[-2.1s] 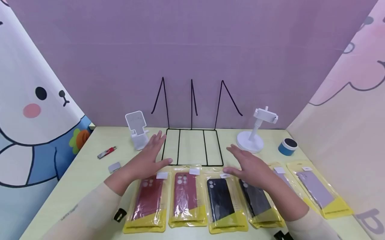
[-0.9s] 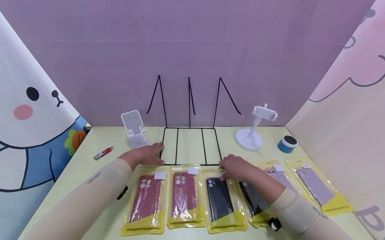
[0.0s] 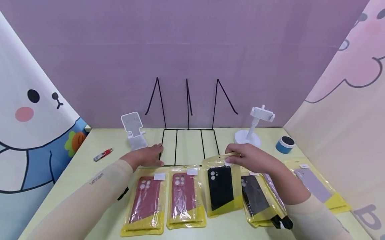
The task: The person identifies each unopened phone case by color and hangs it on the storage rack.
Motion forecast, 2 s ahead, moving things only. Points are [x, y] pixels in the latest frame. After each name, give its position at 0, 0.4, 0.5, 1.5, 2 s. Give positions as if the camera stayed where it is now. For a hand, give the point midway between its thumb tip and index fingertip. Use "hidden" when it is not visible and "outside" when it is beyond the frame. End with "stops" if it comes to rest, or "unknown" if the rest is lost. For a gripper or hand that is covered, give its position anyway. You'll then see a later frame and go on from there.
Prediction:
black phone case in yellow pouch: [221, 186] [221, 161] [225, 156] [229, 129] [224, 122]
right hand: [226, 161] [232, 149] [236, 141] [238, 112] [233, 103]

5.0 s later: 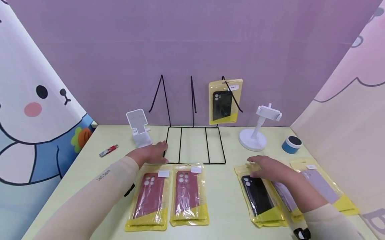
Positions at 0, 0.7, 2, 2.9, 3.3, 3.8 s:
black phone case in yellow pouch: [259, 197] [258, 195] [243, 151] [239, 134] [232, 127] [226, 121]

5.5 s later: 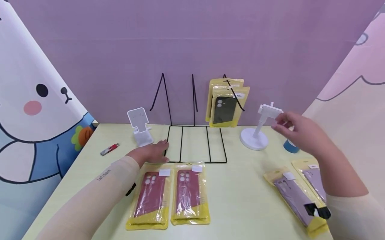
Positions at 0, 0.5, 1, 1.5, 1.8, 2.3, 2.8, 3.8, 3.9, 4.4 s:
purple phone case in yellow pouch: [295, 199] [295, 199] [296, 199] [289, 198] [275, 191] [246, 178] [218, 154] [200, 132] [200, 129] [191, 117]
right hand: [273, 126] [276, 159] [278, 171] [272, 171] [263, 162] [247, 152] [228, 139] [205, 111] [205, 109] [203, 100]

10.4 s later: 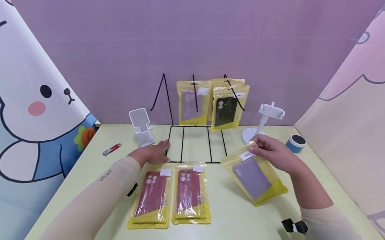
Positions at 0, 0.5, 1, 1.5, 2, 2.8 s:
purple phone case in yellow pouch: [253, 176] [220, 153] [203, 139] [200, 131] [195, 124] hidden
right hand: [251, 150] [232, 133] [215, 119] [210, 110] [209, 105] unknown

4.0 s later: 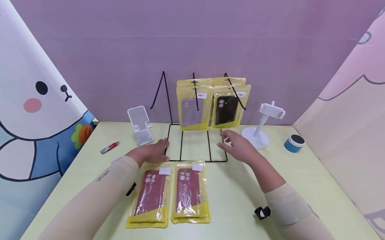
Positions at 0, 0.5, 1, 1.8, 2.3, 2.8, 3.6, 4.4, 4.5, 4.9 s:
red phone case in yellow pouch: [189, 191] [189, 191] [189, 191] [189, 191] [189, 191] [190, 191] [190, 192] [198, 179] [198, 177] [179, 152]
right hand: [218, 140] [222, 152] stops

